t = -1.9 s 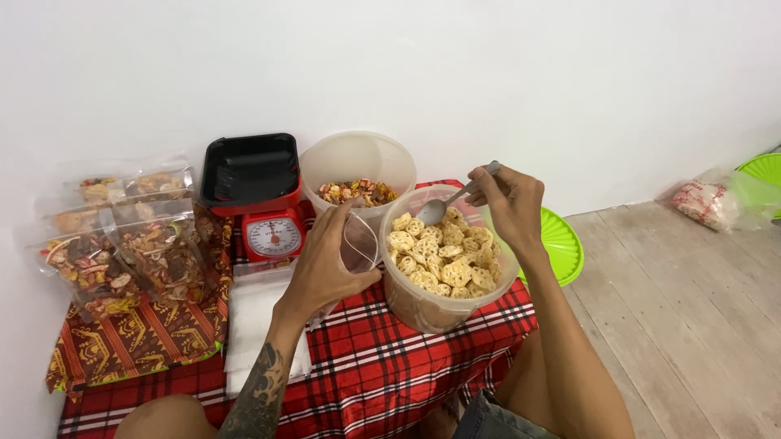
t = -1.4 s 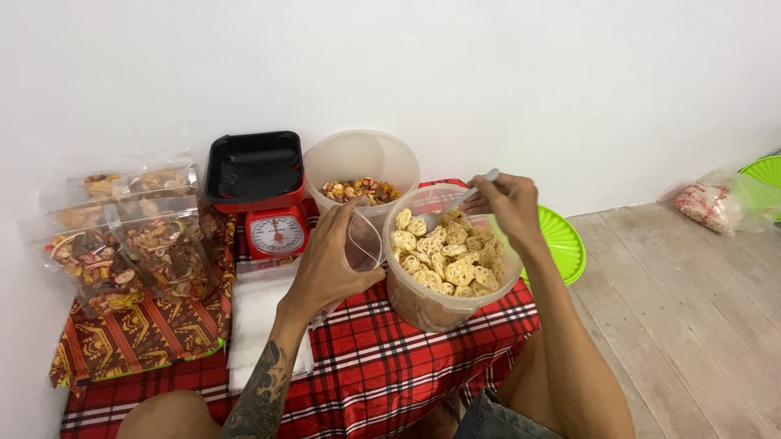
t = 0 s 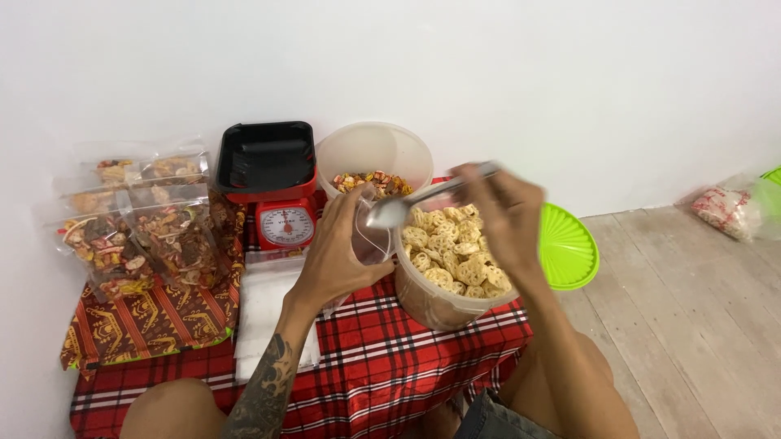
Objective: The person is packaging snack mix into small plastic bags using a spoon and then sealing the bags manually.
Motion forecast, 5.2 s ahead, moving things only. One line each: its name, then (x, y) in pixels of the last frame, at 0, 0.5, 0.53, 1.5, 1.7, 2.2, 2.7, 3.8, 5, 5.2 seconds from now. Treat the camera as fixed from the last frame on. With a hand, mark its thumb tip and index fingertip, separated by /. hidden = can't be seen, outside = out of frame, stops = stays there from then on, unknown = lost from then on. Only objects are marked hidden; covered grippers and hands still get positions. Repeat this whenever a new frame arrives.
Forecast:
metal spoon: (427, 194) (463, 192) (459, 194) (400, 214) (387, 225) (389, 216) (377, 231) (371, 231) (504, 177) (482, 195)
right hand: (461, 173)/(450, 175) (478, 168)/(472, 180) (476, 169)/(469, 181) (415, 192)/(409, 204) (396, 209)/(398, 234) (406, 202)/(404, 213) (387, 233)/(382, 237) (386, 235)/(377, 233) (534, 151)/(525, 154) (504, 173)/(499, 184)

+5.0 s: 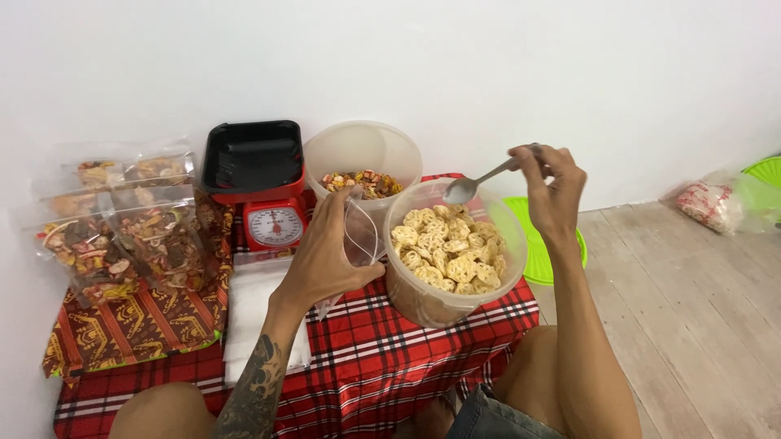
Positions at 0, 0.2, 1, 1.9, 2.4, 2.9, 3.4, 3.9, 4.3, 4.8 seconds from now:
metal spoon: (491, 174) (469, 193) (472, 202) stops
clear plastic zip bag: (354, 244) (356, 242) (335, 225) (347, 208) (344, 208) (351, 206) (359, 204) (355, 203) (363, 217) (372, 204)
left hand: (377, 273)/(357, 188) (384, 272)/(360, 187) (395, 219)/(301, 166) (347, 237)/(336, 222) (347, 244)/(341, 237) (344, 239)/(340, 236) (349, 244)/(347, 238) (346, 239)/(342, 234) (344, 241)/(340, 231) (343, 239)/(336, 229)
right hand: (519, 148)/(510, 152) (491, 171)/(486, 181) (367, 268)/(372, 228) (358, 235)/(358, 228) (361, 238)/(362, 231) (361, 238)/(358, 230) (362, 255)/(359, 244) (364, 244)/(362, 239) stops

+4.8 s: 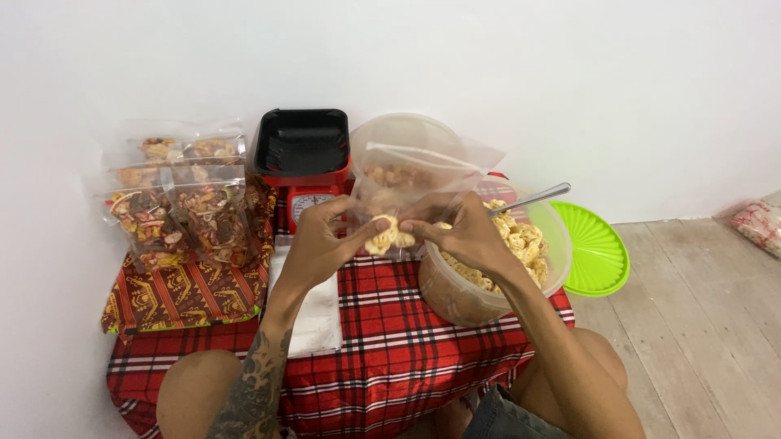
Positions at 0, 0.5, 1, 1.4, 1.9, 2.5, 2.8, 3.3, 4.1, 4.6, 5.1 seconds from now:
clear plastic zip bag: (415, 195) (423, 184) (424, 193) (410, 188) (393, 188) (389, 188) (353, 200) (348, 203) (345, 211) (375, 232) (387, 242)
left hand: (384, 228)/(377, 218) (398, 254)/(385, 222) (399, 239)/(395, 219) (383, 221)/(379, 213) (387, 219)/(383, 217) (387, 224)/(372, 200) (414, 217)/(299, 152) (398, 211)/(290, 149) (380, 235)/(326, 152) (399, 276)/(369, 177) (401, 285)/(384, 193)
right hand: (403, 231)/(401, 225) (404, 217)/(404, 208) (396, 229)/(400, 223) (401, 237)/(402, 225) (394, 233)/(397, 225) (404, 210)/(399, 205) (378, 232)/(383, 231) (365, 260)/(379, 277) (408, 226)/(386, 206) (399, 272)/(390, 246) (527, 206)/(545, 178)

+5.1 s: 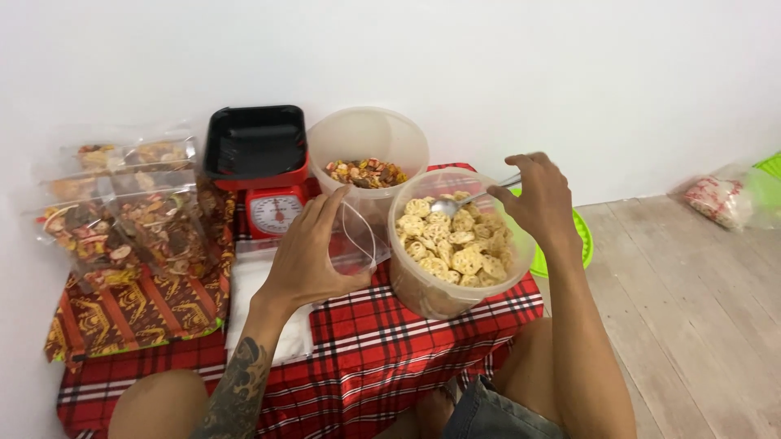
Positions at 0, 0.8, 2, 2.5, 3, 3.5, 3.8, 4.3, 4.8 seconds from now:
metal spoon: (480, 195) (456, 183) (438, 180) (371, 224) (468, 164) (454, 186) (460, 185) (453, 185) (454, 188)
right hand: (492, 193)/(508, 164) (482, 159)/(472, 167) (476, 151)/(465, 154) (382, 214)/(374, 207) (506, 134)/(490, 139) (481, 156)/(470, 168) (490, 154)/(479, 163) (483, 156)/(472, 164) (482, 161)/(470, 170)

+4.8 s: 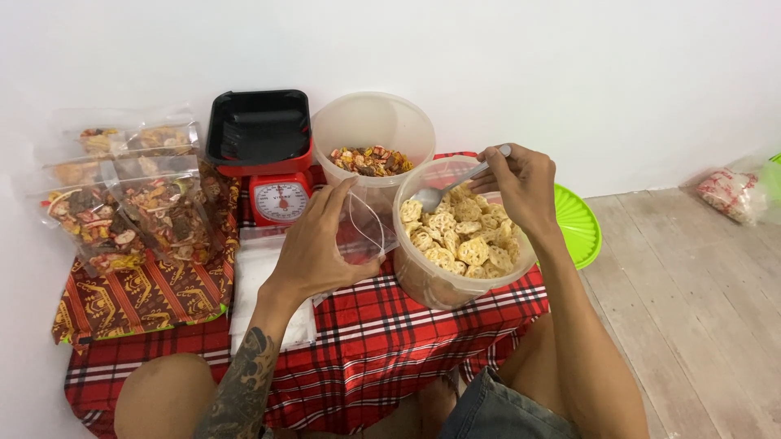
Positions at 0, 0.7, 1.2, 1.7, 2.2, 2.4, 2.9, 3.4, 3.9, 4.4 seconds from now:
metal spoon: (461, 179) (457, 182) (467, 167) (386, 201) (450, 164) (485, 166) (481, 174) (485, 168) (483, 163) (390, 203)
right hand: (491, 153)/(479, 162) (490, 153)/(478, 162) (505, 138)/(492, 143) (400, 191)/(393, 186) (495, 136)/(478, 141) (516, 135)/(504, 144) (507, 148)/(498, 153) (519, 145)/(505, 152) (524, 134)/(510, 144) (399, 189)/(393, 188)

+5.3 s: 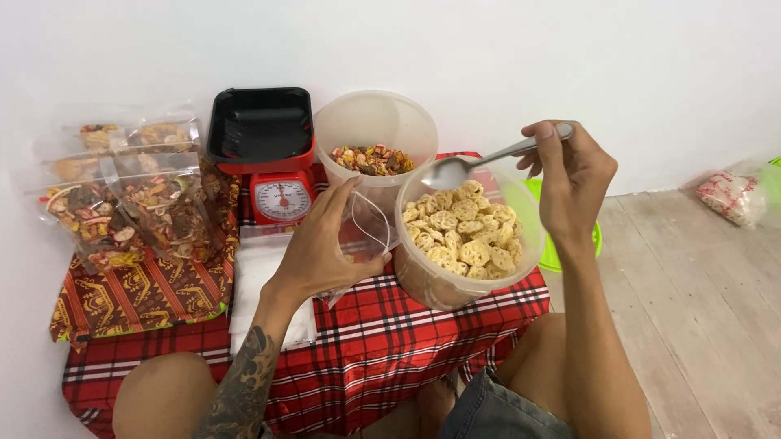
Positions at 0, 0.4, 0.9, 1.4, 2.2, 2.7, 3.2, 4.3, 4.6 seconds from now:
metal spoon: (494, 156) (474, 186) (497, 174) (475, 166) (387, 203) (383, 216) (381, 217) (471, 173) (465, 182)
right hand: (544, 124)/(524, 132) (497, 158)/(486, 167) (532, 145)/(519, 154) (514, 133)/(500, 142) (401, 186)/(392, 187) (397, 207)/(393, 207) (387, 207)/(385, 210) (493, 145)/(483, 155) (484, 154)/(475, 164)

